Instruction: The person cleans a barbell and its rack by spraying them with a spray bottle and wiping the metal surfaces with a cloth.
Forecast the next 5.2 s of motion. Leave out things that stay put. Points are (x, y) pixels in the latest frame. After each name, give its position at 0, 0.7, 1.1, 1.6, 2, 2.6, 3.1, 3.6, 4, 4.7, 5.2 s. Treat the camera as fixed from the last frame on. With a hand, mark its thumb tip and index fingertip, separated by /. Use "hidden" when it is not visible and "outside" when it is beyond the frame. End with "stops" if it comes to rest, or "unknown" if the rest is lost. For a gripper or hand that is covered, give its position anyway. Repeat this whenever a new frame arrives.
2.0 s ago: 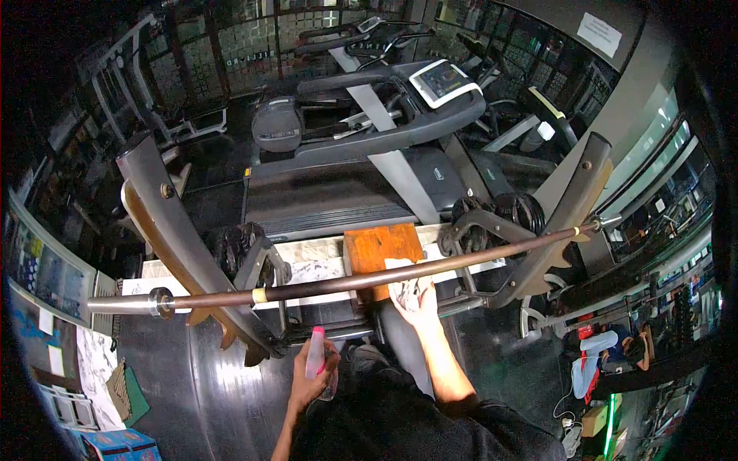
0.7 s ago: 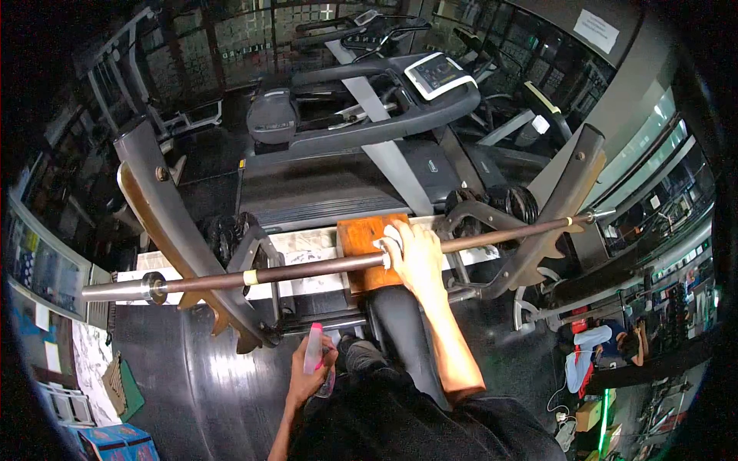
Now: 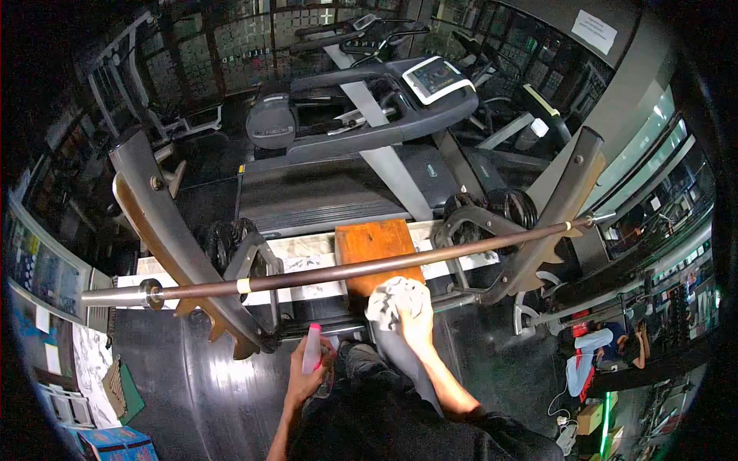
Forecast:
clear spray bottle with pink nozzle: (316, 357) (318, 374) (326, 371) (340, 352) (346, 348) (356, 319) (345, 293) (346, 292) (343, 292) (350, 294) (362, 314)
stained white cloth: (395, 301) (391, 293) (388, 250) (389, 255) (400, 311) (411, 290) (410, 237) (427, 274) (424, 272) (447, 240) (449, 236)
left hand: (333, 351)/(327, 345) (335, 366)/(329, 359) (345, 367)/(339, 359) (358, 348)/(355, 342) (365, 350)/(359, 338) (377, 322)/(370, 300) (365, 293)/(365, 283) (366, 294)/(367, 285) (364, 293)/(363, 283) (371, 296)/(366, 286) (383, 315)/(378, 302)
right hand: (398, 299)/(408, 282) (419, 278)/(398, 267) (391, 244)/(397, 229) (393, 257)/(395, 238) (403, 307)/(408, 290) (428, 285)/(417, 277) (411, 231)/(418, 227) (427, 280)/(427, 268) (443, 263)/(434, 252) (448, 244)/(453, 232) (442, 245)/(441, 235)

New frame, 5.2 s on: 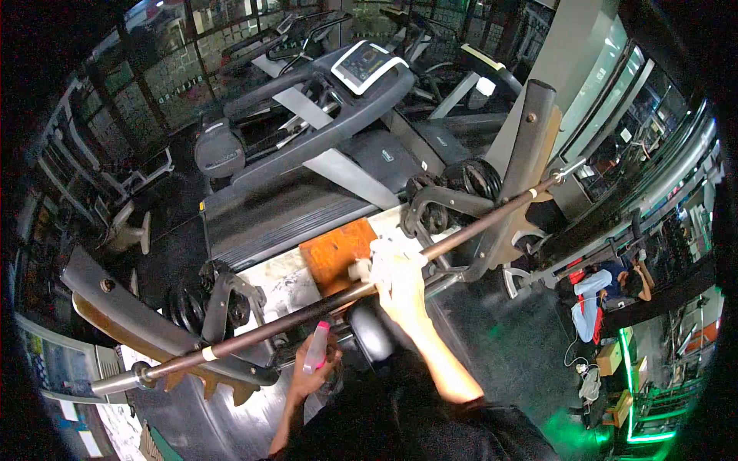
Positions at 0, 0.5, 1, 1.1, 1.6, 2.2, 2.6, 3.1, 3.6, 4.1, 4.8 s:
clear spray bottle with pink nozzle: (319, 355) (316, 354) (326, 356) (327, 355) (334, 365) (326, 381) (324, 381) (329, 370) (329, 369) (346, 357) (464, 349)
stained white cloth: (386, 257) (392, 303) (401, 296) (409, 295) (385, 254) (386, 297) (400, 293) (414, 277) (414, 268) (449, 243) (407, 264)
left hand: (340, 351)/(332, 340) (333, 350)/(328, 337) (345, 355)/(339, 342) (347, 355)/(342, 342) (354, 365)/(347, 351) (344, 381)/(338, 372) (341, 375)/(334, 368) (350, 369)/(345, 361) (349, 365)/(346, 356) (363, 356)/(358, 343) (461, 332)/(451, 330)
right hand: (380, 270)/(378, 258) (404, 294)/(402, 285) (421, 284)/(405, 270) (437, 285)/(424, 272) (382, 251)/(387, 248) (393, 285)/(384, 284) (410, 282)/(397, 274) (426, 274)/(438, 247) (418, 273)/(419, 252) (453, 241)/(455, 218) (411, 268)/(396, 264)

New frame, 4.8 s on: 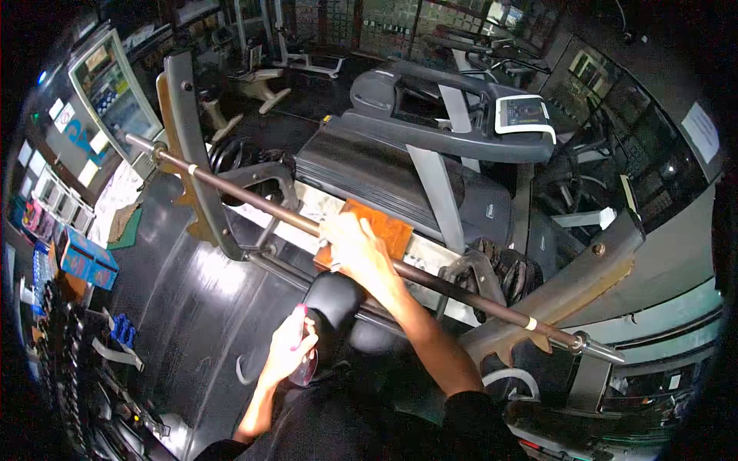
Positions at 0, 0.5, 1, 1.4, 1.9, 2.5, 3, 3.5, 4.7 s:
clear spray bottle with pink nozzle: (301, 346) (294, 353) (291, 361) (301, 382) (307, 402) (340, 429) (317, 389) (326, 349) (325, 367)
stained white cloth: (337, 236) (327, 227) (392, 269) (328, 236) (405, 346) (380, 352) (349, 270) (412, 294) (299, 232)
left hand: (316, 333)/(312, 322) (306, 344)/(302, 332) (305, 352)/(297, 339) (316, 376)/(311, 368) (319, 392)/(313, 384) (350, 419)/(344, 412) (325, 376)/(315, 366) (333, 335)/(326, 325) (333, 351)/(324, 343)
right hand: (338, 244)/(327, 226) (325, 233)/(316, 218) (383, 270)/(380, 258) (328, 231)/(319, 221) (417, 331)/(409, 327) (401, 341)/(395, 343) (371, 246)/(358, 251) (419, 276)/(409, 272) (298, 228)/(292, 212)

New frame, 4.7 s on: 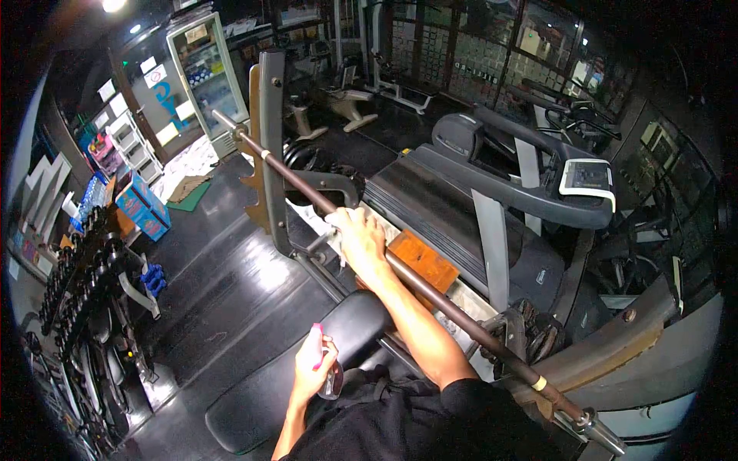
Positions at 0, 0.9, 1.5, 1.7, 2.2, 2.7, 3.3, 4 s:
clear spray bottle with pink nozzle: (322, 360) (326, 395) (333, 404) (333, 406) (342, 416) (334, 405) (342, 412) (341, 420)
stained white cloth: (344, 233) (381, 254) (486, 346) (453, 317) (505, 360) (459, 323) (529, 381) (486, 335)
left hand: (335, 347)/(330, 338) (344, 389)/(341, 378) (350, 401)/(348, 390) (350, 404)/(349, 394) (360, 417)/(359, 403) (354, 405)/(352, 390) (361, 413)/(360, 399) (359, 421)/(356, 408)
right hand: (343, 228)/(343, 213) (383, 249)/(376, 236) (493, 342)/(493, 325) (465, 315)/(463, 298) (519, 368)/(508, 346) (465, 331)/(464, 306) (540, 388)/(536, 366) (494, 357)/(482, 334)

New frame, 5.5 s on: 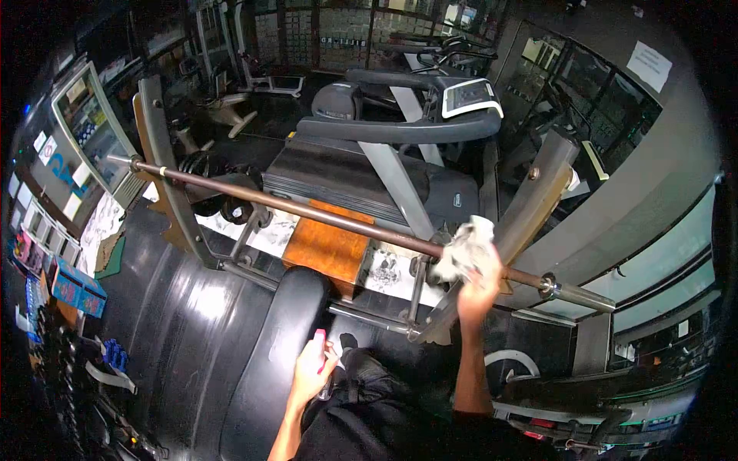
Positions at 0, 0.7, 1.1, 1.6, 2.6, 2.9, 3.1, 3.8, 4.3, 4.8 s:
clear spray bottle with pink nozzle: (319, 362) (317, 372) (330, 371) (372, 361) (456, 277) (466, 253) (474, 237) (465, 221) (446, 234) (437, 238)
stained white cloth: (467, 250) (297, 282) (389, 317) (436, 335) (517, 294) (518, 314) (513, 313) (555, 258) (545, 196) (528, 193)
left hand: (336, 354)/(329, 343) (332, 362)/(324, 350) (346, 363)/(339, 350) (390, 361)/(387, 345) (479, 283)/(482, 264) (490, 264)/(486, 247) (498, 247)/(492, 236) (488, 229)/(487, 218) (461, 247)/(468, 235) (454, 250)/(462, 236)
right hand: (465, 267)/(481, 245) (313, 259)/(308, 249) (415, 300)/(405, 284) (467, 330)/(437, 316) (539, 310)/(528, 288) (535, 326)/(526, 308) (534, 328)/(527, 304) (564, 261)/(577, 261) (532, 219)/(541, 189) (538, 202)/(538, 182)

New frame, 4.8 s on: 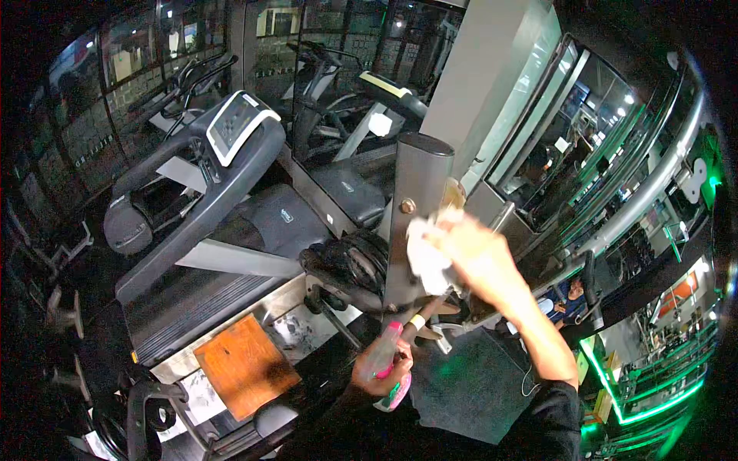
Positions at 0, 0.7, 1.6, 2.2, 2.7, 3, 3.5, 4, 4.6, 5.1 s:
clear spray bottle with pink nozzle: (387, 364) (381, 362) (385, 362) (384, 363) (380, 364) (383, 364) (385, 363) (380, 365) (352, 411) (314, 400)
stained white cloth: (432, 250) (413, 128) (387, 154) (410, 241) (396, 243) (428, 226) (427, 276) (429, 277) (416, 331) (424, 337)
left hand: (410, 358)/(405, 342) (402, 357)/(398, 341) (404, 359)/(400, 336) (403, 359)/(398, 338) (398, 355)/(392, 337) (401, 356)/(394, 337) (401, 356)/(391, 322) (397, 355)/(391, 333) (366, 400)/(357, 379) (330, 399)/(300, 336)
right hand: (449, 251)/(434, 231) (391, 162)/(393, 151) (391, 165)/(376, 148) (425, 240)/(409, 224) (397, 261)/(391, 245) (428, 253)/(418, 231) (441, 281)/(428, 273) (437, 293)/(428, 277) (429, 318)/(410, 311) (455, 321)/(430, 314)

